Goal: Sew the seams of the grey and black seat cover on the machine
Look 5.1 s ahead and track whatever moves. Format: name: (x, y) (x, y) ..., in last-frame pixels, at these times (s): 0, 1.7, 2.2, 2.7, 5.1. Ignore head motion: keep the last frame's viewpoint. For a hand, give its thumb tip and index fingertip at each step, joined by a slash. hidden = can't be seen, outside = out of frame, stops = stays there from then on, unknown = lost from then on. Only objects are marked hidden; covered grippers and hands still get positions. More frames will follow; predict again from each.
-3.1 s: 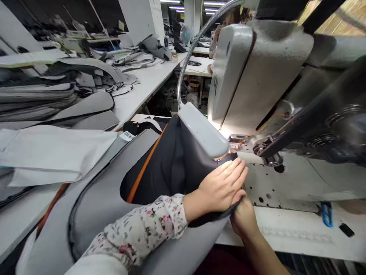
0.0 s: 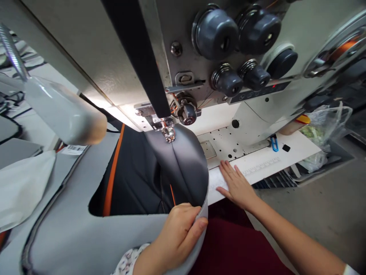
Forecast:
grey and black seat cover with orange stripe: (129, 195) (116, 204) (117, 196) (112, 192) (116, 183)
left hand: (205, 218)/(196, 234) (213, 198)/(200, 163) (207, 182)/(198, 153) (204, 167)/(196, 143) (207, 190)/(193, 154)

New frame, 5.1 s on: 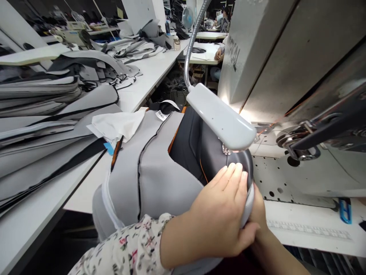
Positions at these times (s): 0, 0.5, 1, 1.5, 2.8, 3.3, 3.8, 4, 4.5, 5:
grey and black seat cover with orange stripe: (172, 168) (168, 165) (168, 163) (165, 162) (173, 157) (166, 153) (172, 158) (177, 171) (192, 175) (183, 177)
left hand: (259, 227)/(250, 177) (253, 213)/(244, 170) (252, 220)/(248, 177) (243, 204)/(244, 169) (246, 192)/(249, 170) (228, 179)/(237, 175) (229, 175)/(242, 175) (219, 179)/(234, 173) (192, 151)/(187, 153) (204, 194)/(202, 193)
right hand: (240, 176)/(236, 178) (233, 173)/(233, 166) (230, 180)/(230, 171) (233, 172)/(231, 165) (222, 208)/(219, 184) unknown

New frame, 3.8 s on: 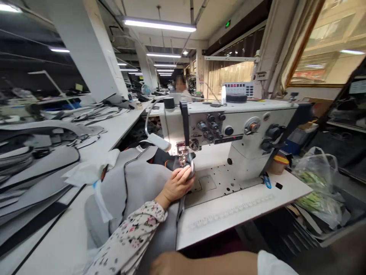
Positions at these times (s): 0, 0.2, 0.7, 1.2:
grey and black seat cover with orange stripe: (146, 183) (151, 193) (166, 197) (160, 207)
left hand: (191, 182)/(197, 177) (183, 186)/(189, 176) (162, 176)/(159, 180) (180, 212)/(179, 215)
right hand: outside (200, 233)/(200, 246) (227, 199)/(228, 205) (229, 203)/(230, 205)

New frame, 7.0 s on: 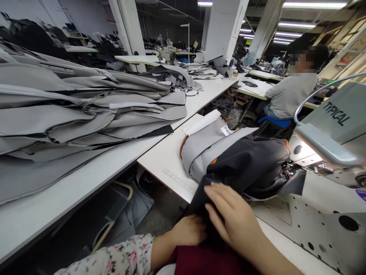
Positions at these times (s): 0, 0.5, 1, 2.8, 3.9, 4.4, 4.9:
grey and black seat cover with orange stripe: (234, 164) (236, 166) (238, 172) (227, 166) (268, 187) (272, 190) (263, 187)
right hand: (211, 208)/(203, 192) (219, 199)/(223, 197) (208, 205)/(222, 209) (238, 184)/(235, 178) unknown

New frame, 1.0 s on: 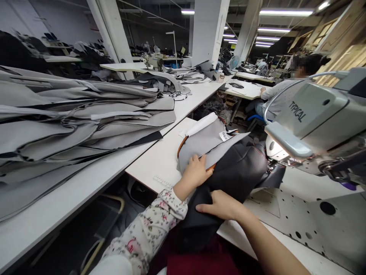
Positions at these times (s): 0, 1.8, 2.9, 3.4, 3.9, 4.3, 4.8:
grey and black seat cover with orange stripe: (226, 172) (213, 167) (249, 184) (253, 186) (248, 184) (250, 182) (250, 176)
left hand: (211, 170)/(204, 157) (170, 157)/(178, 170) (227, 234)/(221, 205) (263, 201)/(269, 193) (259, 212)/(270, 206) (255, 210)/(264, 201) (255, 200)/(271, 192)
right hand: (198, 208)/(212, 211) (226, 184)/(224, 178) unknown

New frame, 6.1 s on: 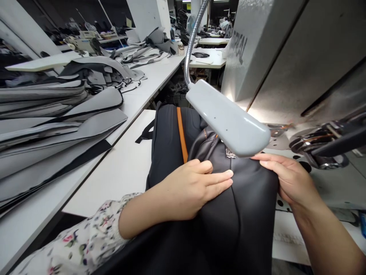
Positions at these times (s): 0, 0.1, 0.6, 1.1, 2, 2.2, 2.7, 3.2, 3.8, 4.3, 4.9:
grey and black seat cover with orange stripe: (209, 199) (209, 198) (207, 192) (198, 183) (189, 208) (194, 197) (200, 204) (205, 200) (207, 199) (209, 190) (204, 181)
left hand: (206, 192)/(232, 182) (206, 189)/(232, 181) (210, 173)/(233, 172) (204, 156)/(232, 169) (193, 192)/(217, 189) (226, 204)/(217, 205) (208, 194)/(224, 191) (218, 188)/(226, 186) (222, 182)/(231, 182) (223, 179)/(234, 179) (224, 239)/(231, 227)
right hand: (257, 161)/(252, 155) (256, 159)/(253, 153) (256, 149)/(252, 142) unknown

